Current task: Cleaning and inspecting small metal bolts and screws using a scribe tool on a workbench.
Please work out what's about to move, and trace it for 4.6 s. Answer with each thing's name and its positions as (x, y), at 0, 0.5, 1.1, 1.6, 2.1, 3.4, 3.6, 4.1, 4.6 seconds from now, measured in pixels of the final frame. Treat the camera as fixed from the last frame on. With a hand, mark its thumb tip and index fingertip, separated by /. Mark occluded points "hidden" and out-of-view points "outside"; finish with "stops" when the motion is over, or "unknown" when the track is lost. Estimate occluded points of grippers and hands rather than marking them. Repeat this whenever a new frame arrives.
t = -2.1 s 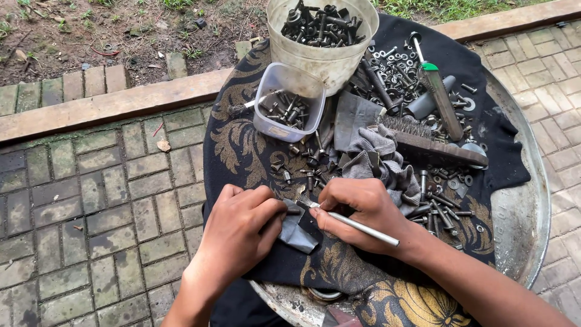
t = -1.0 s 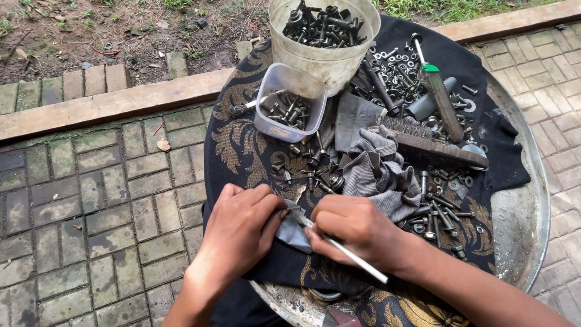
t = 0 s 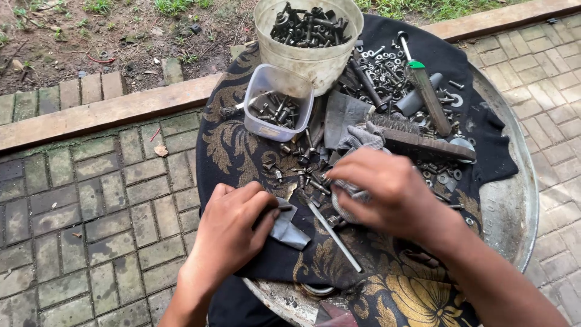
grey ribbed rag: (359, 168) (364, 187) (377, 184) (367, 180) (365, 179) (366, 172) (363, 170) (364, 173) (366, 174)
small metal bolt: (284, 209) (272, 188) hidden hidden (310, 212) hidden hidden (305, 227) (305, 227)
left hand: (277, 212)/(273, 208) (268, 196)/(267, 191) (293, 218)/(296, 215) (302, 235)/(293, 232) (310, 248)/(301, 244) (301, 239)/(296, 234) (303, 242)/(299, 238) (304, 235)/(300, 231) (298, 227)/(297, 220)
right hand: (331, 189)/(329, 178) (353, 171)/(359, 163) (312, 223)/(305, 211) (306, 227)/(304, 227) (303, 217)/(311, 220) (316, 234)/(318, 234) (318, 236)/(314, 230) (309, 230)/(309, 229) (312, 238)/(310, 223)

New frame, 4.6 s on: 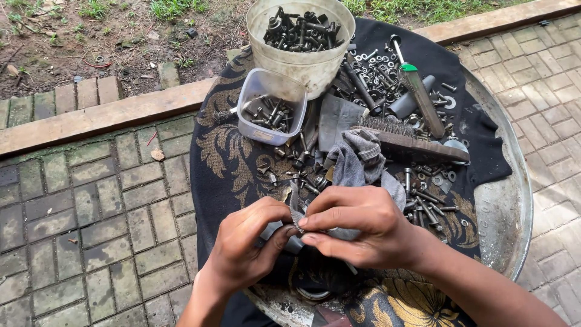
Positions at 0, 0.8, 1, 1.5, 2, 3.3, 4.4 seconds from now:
left hand: (291, 228)/(290, 222) (294, 221)/(294, 223) (295, 228)/(295, 211) (296, 221)/(292, 212) (295, 225)/(297, 219) (300, 226)/(295, 217) (298, 241)/(298, 244)
right hand: (305, 239)/(303, 224) (303, 228)/(300, 217) (305, 219)/(306, 211) (304, 216)/(303, 212) (303, 223)/(304, 214) (302, 215)/(303, 215) (308, 239)/(305, 234)

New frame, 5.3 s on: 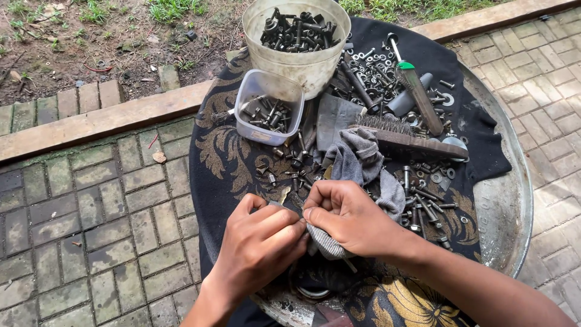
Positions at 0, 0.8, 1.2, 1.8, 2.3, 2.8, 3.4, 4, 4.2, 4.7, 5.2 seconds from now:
small metal bolt: hidden (296, 220) hidden hidden hidden hidden hidden (308, 237) (306, 235) hidden hidden
left hand: (309, 229)/(300, 229) (294, 226)/(291, 216) (298, 227)/(294, 218) (298, 229)/(293, 221) (301, 235)/(296, 232) (310, 236)/(304, 227) (298, 238)/(301, 232) (299, 238)/(298, 234) (299, 237)/(296, 233) (298, 237)/(294, 236) (299, 234)/(293, 238)
right hand: (305, 213)/(309, 219) (311, 218)/(320, 220) (313, 210)/(317, 216) (310, 226)/(312, 223) (312, 239)/(319, 234) (319, 227)/(327, 231) (313, 226)/(315, 227) (321, 210)/(326, 209) (315, 228)/(318, 224) (311, 231)/(310, 234) (314, 212)/(319, 212)

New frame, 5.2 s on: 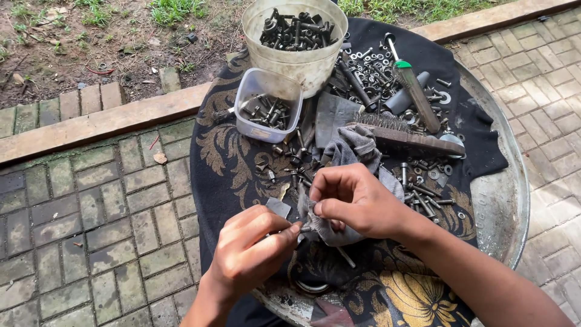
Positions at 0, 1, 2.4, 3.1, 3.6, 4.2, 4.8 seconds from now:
silver metal scribe knife: (344, 254) (344, 254) (344, 254) (335, 229) (335, 221) (346, 222) (353, 213)
grey ribbed rag: (347, 163) (352, 170) (368, 172) (360, 159) stops
left hand: (297, 229)/(292, 233) (298, 241)/(299, 238) (294, 134)/(281, 141) (296, 180)/(293, 172) stops
right hand: (312, 208)/(317, 208) (315, 227)/(315, 233) (393, 113)/(390, 109) (326, 227)/(327, 222) (332, 228)/(339, 217) (344, 228)/(357, 228) (358, 221)/(354, 219)

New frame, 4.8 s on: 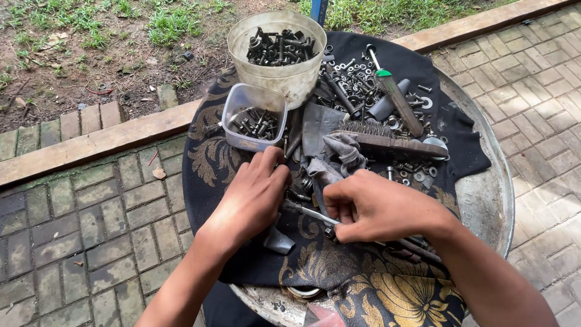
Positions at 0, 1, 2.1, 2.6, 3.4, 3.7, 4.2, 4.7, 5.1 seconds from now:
silver metal scribe knife: (327, 219) (351, 186) (281, 226) (282, 226) (286, 227) (285, 228) (291, 230) (293, 231) (290, 236)
left hand: (283, 189)/(280, 186) (270, 225)/(259, 220) (254, 230)/(250, 224) (257, 230)/(251, 227) (255, 224)/(250, 222) stops
right hand: (342, 227)/(338, 225) (323, 169)/(310, 175) (278, 232)/(297, 232) (283, 234)/(296, 232) (281, 232)/(295, 232) (280, 232)/(295, 231) (280, 234)/(283, 232) (277, 233)/(284, 231) (274, 232)/(286, 231)

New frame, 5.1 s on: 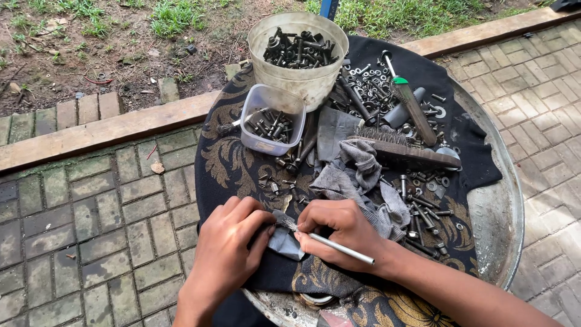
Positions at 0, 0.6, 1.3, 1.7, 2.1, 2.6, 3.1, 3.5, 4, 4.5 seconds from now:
left hand: (275, 226)/(271, 223) (277, 227)/(272, 224) (277, 229)/(272, 228) (276, 228)/(271, 227) (276, 228)/(271, 227) (277, 230)/(272, 229) (279, 235)/(276, 229) (278, 237)/(275, 234) stops
right hand: (295, 234)/(308, 235) (294, 233)/(310, 235) (297, 244)/(309, 244) (296, 231)/(312, 233) (293, 248)/(308, 246) stops

